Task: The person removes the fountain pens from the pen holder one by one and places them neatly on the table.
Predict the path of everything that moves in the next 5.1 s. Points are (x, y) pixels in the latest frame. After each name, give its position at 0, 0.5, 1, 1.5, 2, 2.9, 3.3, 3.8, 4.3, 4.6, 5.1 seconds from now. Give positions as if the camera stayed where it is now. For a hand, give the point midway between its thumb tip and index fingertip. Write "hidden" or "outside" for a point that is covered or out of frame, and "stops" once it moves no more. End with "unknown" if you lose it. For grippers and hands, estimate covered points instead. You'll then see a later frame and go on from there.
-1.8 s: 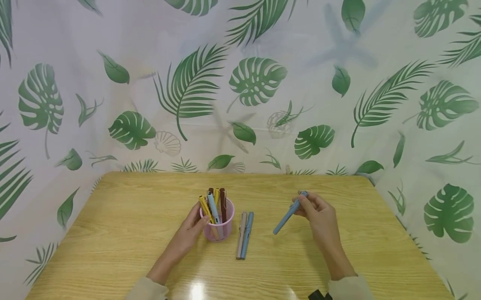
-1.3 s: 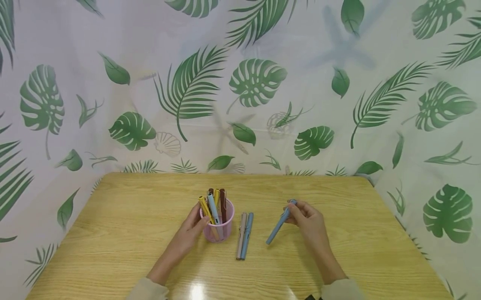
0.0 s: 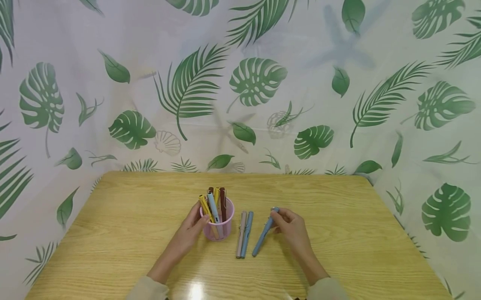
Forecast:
blue fountain pen: (265, 232) (260, 234) (259, 235) (258, 236) (258, 239) stops
right hand: (276, 207) (270, 209) (268, 209) (267, 209) (267, 211) (262, 201) (251, 193) (237, 189) (229, 190) (231, 191) (243, 187)

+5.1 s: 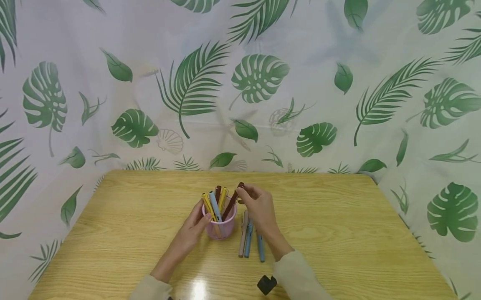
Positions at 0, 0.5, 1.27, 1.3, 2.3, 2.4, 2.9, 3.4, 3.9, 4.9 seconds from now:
dark red fountain pen: (232, 203) (237, 199) (250, 192) (250, 192) (280, 191) (283, 192) (294, 200) (297, 208) (292, 218) (277, 231)
right hand: (245, 185) (254, 183) (268, 179) (268, 179) (296, 178) (299, 179) (309, 184) (310, 191) (303, 199) (288, 208)

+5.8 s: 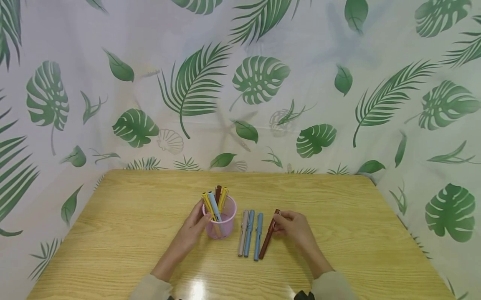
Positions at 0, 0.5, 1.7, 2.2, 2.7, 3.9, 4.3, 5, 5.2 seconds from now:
right hand: (280, 210) (276, 211) (276, 212) (278, 209) (268, 196) (239, 188) (233, 188) (234, 190) (238, 189)

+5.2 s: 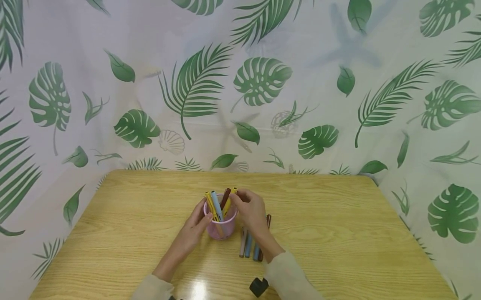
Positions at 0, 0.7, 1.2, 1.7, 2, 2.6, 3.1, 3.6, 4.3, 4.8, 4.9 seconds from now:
yellow fountain pen: (228, 204) (235, 201) (241, 199) (248, 196) (254, 195) (274, 194) (302, 201) (311, 207) (304, 217) (293, 225) (291, 227)
right hand: (239, 190) (250, 188) (259, 186) (269, 185) (273, 185) (291, 182) (314, 184) (321, 189) (312, 198) (302, 204) (300, 206)

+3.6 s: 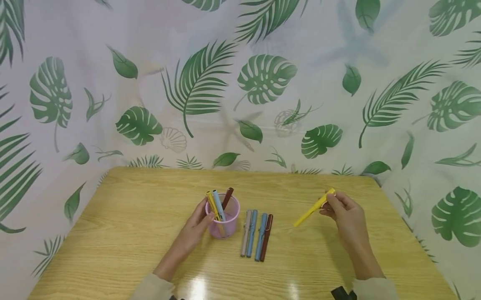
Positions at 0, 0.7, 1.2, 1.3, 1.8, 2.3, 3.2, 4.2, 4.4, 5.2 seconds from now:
yellow fountain pen: (314, 208) (310, 221) (301, 231) (300, 233) (294, 239) (291, 241) (285, 247) (281, 250) (276, 248) (276, 248)
right hand: (324, 190) (315, 198) (304, 205) (303, 206) (298, 209) (294, 210) (289, 213) (286, 214) (286, 214) (275, 198)

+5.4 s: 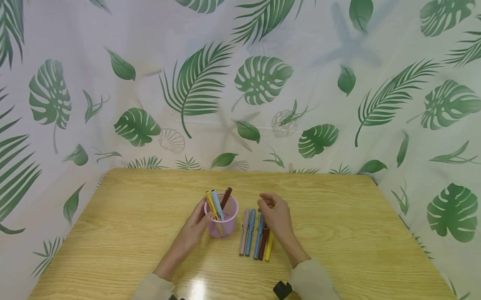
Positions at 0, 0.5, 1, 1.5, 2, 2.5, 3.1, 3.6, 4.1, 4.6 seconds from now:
dark red fountain pen: (225, 198) (225, 198) (225, 200) (224, 202) (226, 204) (231, 203) (239, 199) (248, 195) (254, 194) (277, 194)
right hand: (265, 194) (248, 190) (236, 188) (233, 188) (238, 190) (243, 189) (255, 185) (265, 183) (273, 182) (293, 178)

